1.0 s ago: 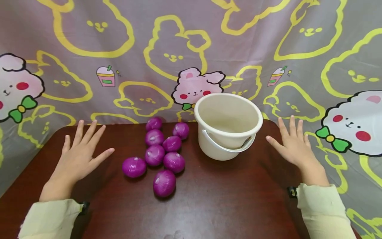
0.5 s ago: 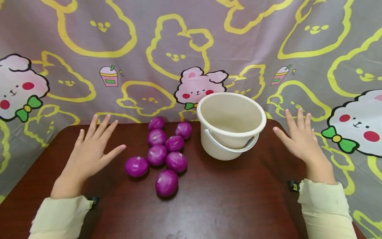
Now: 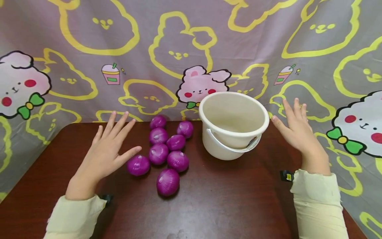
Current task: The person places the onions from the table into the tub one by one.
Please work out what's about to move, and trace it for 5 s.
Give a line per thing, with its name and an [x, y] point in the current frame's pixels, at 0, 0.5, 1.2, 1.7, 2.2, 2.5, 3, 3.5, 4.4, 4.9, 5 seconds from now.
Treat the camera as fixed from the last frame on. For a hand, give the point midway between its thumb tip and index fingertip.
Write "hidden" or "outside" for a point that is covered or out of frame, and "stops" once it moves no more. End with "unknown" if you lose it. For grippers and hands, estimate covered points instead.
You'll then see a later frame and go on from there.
left hand: [137, 135] [151, 139] [173, 155] [178, 161] [177, 167] [177, 169] [174, 175] [174, 178] [170, 181] [167, 179] [166, 178]
right hand: [279, 108] [269, 104] [256, 105] [256, 107] [258, 110] [258, 113] stops

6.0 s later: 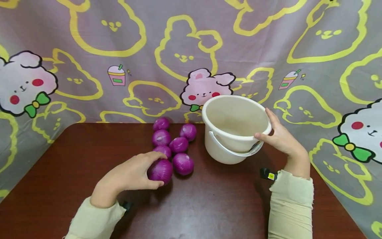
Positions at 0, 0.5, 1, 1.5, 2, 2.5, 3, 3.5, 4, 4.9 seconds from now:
purple onion: [161, 171] [164, 168] [165, 162] [172, 157] [177, 151] [183, 146] [191, 138] [199, 129] [208, 125] [224, 117]
left hand: [165, 172] [168, 169] [170, 163] [175, 157] [180, 153] [186, 147] [194, 138] [201, 129] [209, 125] [224, 118]

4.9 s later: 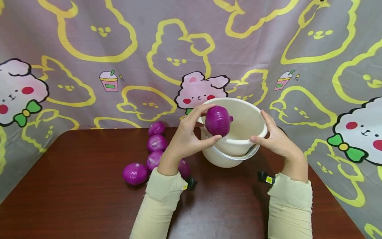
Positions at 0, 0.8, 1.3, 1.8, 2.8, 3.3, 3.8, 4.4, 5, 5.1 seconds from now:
purple onion: [218, 121] [223, 122] [223, 122] [237, 136] hidden hidden hidden hidden hidden hidden
left hand: [218, 122] [224, 122] [225, 123] [224, 124] [217, 123] [210, 122] [202, 117] [194, 116] [183, 118] [181, 119]

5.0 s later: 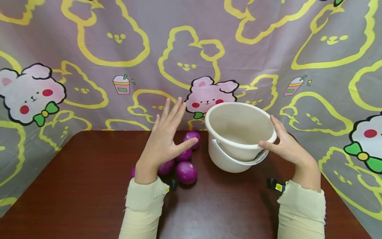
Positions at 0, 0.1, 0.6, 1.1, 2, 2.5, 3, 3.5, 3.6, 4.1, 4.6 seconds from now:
left hand: [192, 121] [190, 122] [187, 127] [178, 131] unknown

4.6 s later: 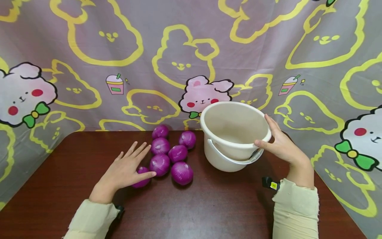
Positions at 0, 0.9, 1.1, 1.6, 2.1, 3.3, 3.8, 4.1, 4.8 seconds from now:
purple onion: [141, 177] [141, 177] [141, 177] [142, 175] [141, 175] [140, 172] [140, 169] [139, 164] [141, 159]
left hand: [153, 159] [152, 168] [152, 170] [150, 174] [149, 176] [146, 175] [145, 172] [145, 167] [145, 162]

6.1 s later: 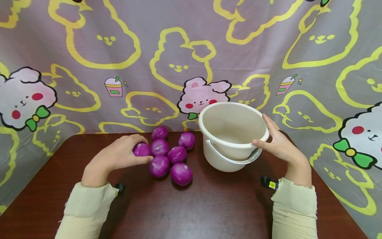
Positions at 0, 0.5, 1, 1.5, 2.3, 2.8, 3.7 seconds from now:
purple onion: [141, 151] [141, 149] [142, 146] [142, 145] [144, 142] [151, 140] [164, 136]
left hand: [149, 154] [149, 152] [151, 149] [151, 147] [155, 142] [161, 142] [174, 138]

